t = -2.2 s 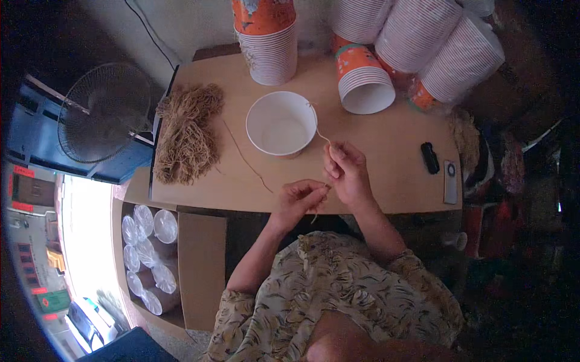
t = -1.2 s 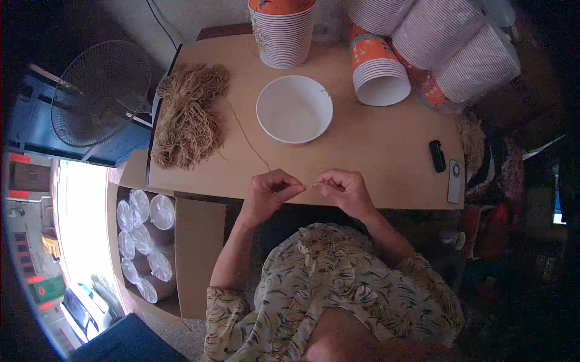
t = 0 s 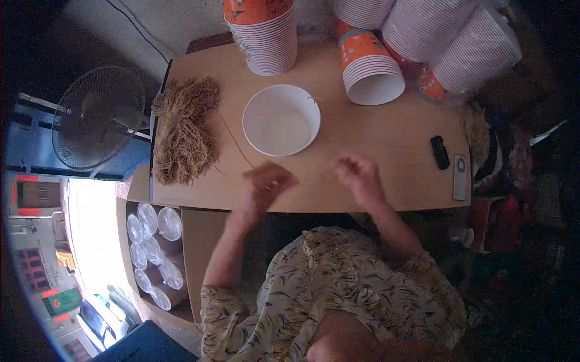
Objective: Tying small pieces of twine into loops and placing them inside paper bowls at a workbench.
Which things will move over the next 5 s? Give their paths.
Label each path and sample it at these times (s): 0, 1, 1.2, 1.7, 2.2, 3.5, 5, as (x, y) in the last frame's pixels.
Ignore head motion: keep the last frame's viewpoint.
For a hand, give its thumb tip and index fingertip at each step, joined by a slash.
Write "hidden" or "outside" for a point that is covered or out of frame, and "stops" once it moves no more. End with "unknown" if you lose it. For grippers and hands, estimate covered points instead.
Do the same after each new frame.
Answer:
orange paper bowl with white interior: (281, 120) (285, 153) (283, 155) (284, 155) (284, 152) (295, 126) (283, 118)
short piece of twine: (326, 145) (292, 149) (290, 151) (286, 152) (285, 150) (299, 135) (295, 153)
left hand: (289, 180)/(287, 175) (284, 193)/(285, 188) (284, 194)/(284, 190) (284, 195)/(284, 191) (285, 195)/(284, 188) (296, 174)/(295, 161) (290, 152)/(291, 142)
right hand: (337, 167)/(336, 165) (299, 177)/(304, 179) (298, 180)/(303, 178) (299, 181)/(302, 179) (298, 178)/(303, 178) (311, 158)/(311, 158) (311, 165)/(311, 166)

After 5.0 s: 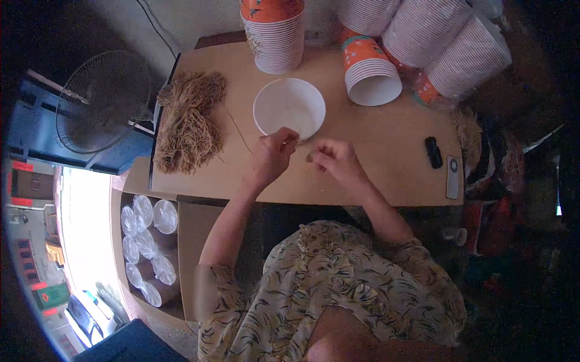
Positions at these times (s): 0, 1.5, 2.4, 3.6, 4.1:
orange paper bowl with white interior: (289, 110) (288, 133) stops
left hand: (295, 142)/(295, 133) (287, 133)/(291, 142) (291, 145)/(296, 151) (297, 152)/(295, 147) (294, 154)/(292, 150)
right hand: (313, 156)/(313, 157) (308, 146)/(309, 141) (310, 136)/(310, 138) (300, 139)/(302, 145) (297, 142)/(305, 150)

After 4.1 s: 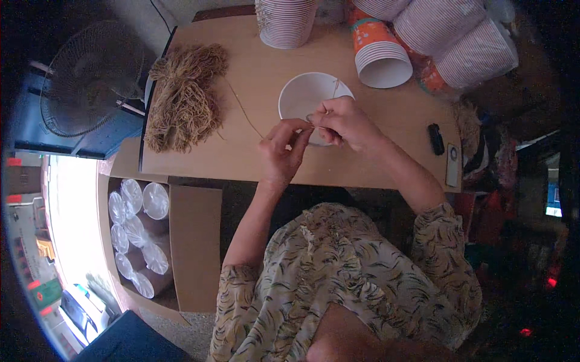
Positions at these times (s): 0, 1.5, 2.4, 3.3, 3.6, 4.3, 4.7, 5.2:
orange paper bowl with white interior: (313, 103) (313, 103) (313, 103) (313, 103) (313, 103) (313, 103) (313, 103) (341, 116)
short piece of twine: (314, 123) (318, 125) (321, 128) (318, 131) (322, 131) (327, 116) (350, 111) (352, 106)
left hand: (308, 130)/(306, 126) (314, 131)/(313, 128) (313, 133)/(312, 131) (312, 133)/(312, 132) (314, 135)/(313, 133) (317, 132)/(319, 126) (321, 138)/(322, 132) (324, 151)/(326, 144)
right hand: (312, 118)/(319, 127) (322, 125)/(322, 129) (322, 131)/(319, 129) (321, 129)/(318, 131) (324, 129)/(322, 130) (331, 117)/(327, 116) (338, 132)/(340, 132) (361, 110)/(358, 110)

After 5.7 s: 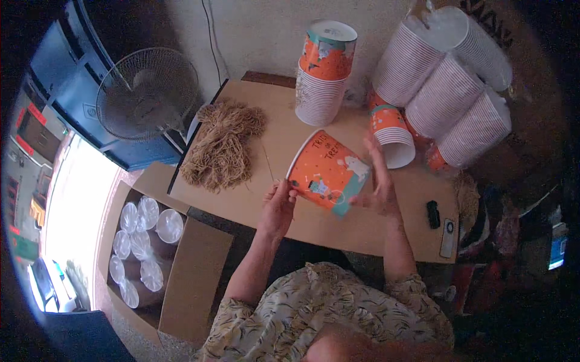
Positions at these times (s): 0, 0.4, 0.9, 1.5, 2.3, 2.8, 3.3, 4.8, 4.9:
orange paper bowl with white interior: (328, 172) (327, 144) (341, 14) (341, 38) (324, 61) stops
orange paper bowl with white interior: (395, 154) (395, 154) (395, 154) (395, 154) (395, 154) (387, 155) (387, 160) (383, 162) (392, 160)
left hand: (279, 182)/(285, 183) (285, 164)/(288, 161) (284, 28)/(284, 28) (303, 43)/(305, 39) (312, 127)/(313, 129) (368, 154)/(364, 152) (365, 159)/(360, 159) (326, 179)/(318, 157) (344, 198)/(343, 174)
right hand: (345, 202)/(367, 141) (343, 196)/(379, 125) (355, 11)/outside (332, 20)/(345, 4) (371, 52)/(374, 47) (403, 162)/(409, 161) (404, 160)/(408, 167) (402, 158)/(405, 156) (410, 158)/(412, 159)

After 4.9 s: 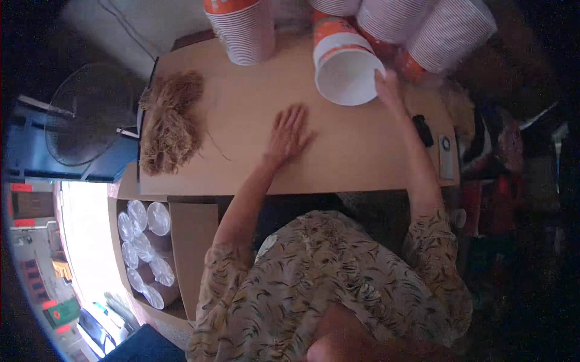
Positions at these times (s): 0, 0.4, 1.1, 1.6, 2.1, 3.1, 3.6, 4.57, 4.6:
orange paper bowl with white interior: (350, 76) (345, 81) (332, 80) (258, 115) (250, 116) (250, 116) (250, 116) (269, 173) (268, 175)
short piece of twine: (210, 138) (210, 138) (210, 138) (200, 136) (205, 161) (264, 166) (298, 161) (247, 140) (244, 142)
left hand: (307, 133)/(297, 107) (364, 160)/(362, 129) (352, 186)/(351, 181) (224, 155)/(216, 159) (263, 202)/(265, 196) (278, 197)/(280, 202) (228, 142)/(228, 134) (245, 170)/(252, 169) (244, 171)/(252, 169)
right hand: (374, 69)/(377, 70) (369, 75)/(370, 74) (363, 85)/(356, 80) (290, 114)/(295, 127) (255, 196)/(245, 185) (292, 187)/(291, 188) (333, 152)/(333, 150) (269, 133)/(266, 130) (269, 132)/(266, 130)

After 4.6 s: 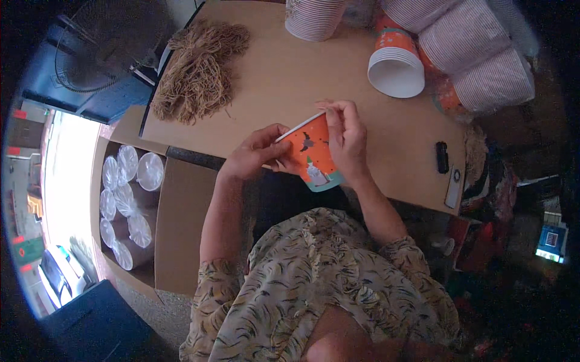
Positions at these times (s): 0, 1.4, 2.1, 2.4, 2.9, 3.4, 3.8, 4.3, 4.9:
orange paper bowl with white interior: (311, 150) (300, 162) (288, 93) (288, 93) (288, 93) (287, 105) (298, 125) (297, 124) (303, 109)
short piece of twine: (323, 106) (345, 150) (327, 124) (322, 137) (318, 152) (323, 138) (312, 152) (309, 153) (303, 149)
left hand: (289, 139)/(294, 140) (281, 147)/(281, 148) (290, 132)/(294, 120) (306, 132)/(311, 142) (304, 151)/(303, 158) (280, 150)/(283, 142) (287, 170)/(293, 159) (288, 171)/(295, 159) (290, 153)/(296, 149)
right hand: (332, 108)/(328, 105) (294, 129)/(295, 123) (341, 128)/(337, 127) (331, 139)/(329, 137) (322, 151)/(322, 148) (328, 136)/(329, 138) (317, 152)/(319, 153) (313, 154)/(316, 155) (314, 144)/(316, 142)

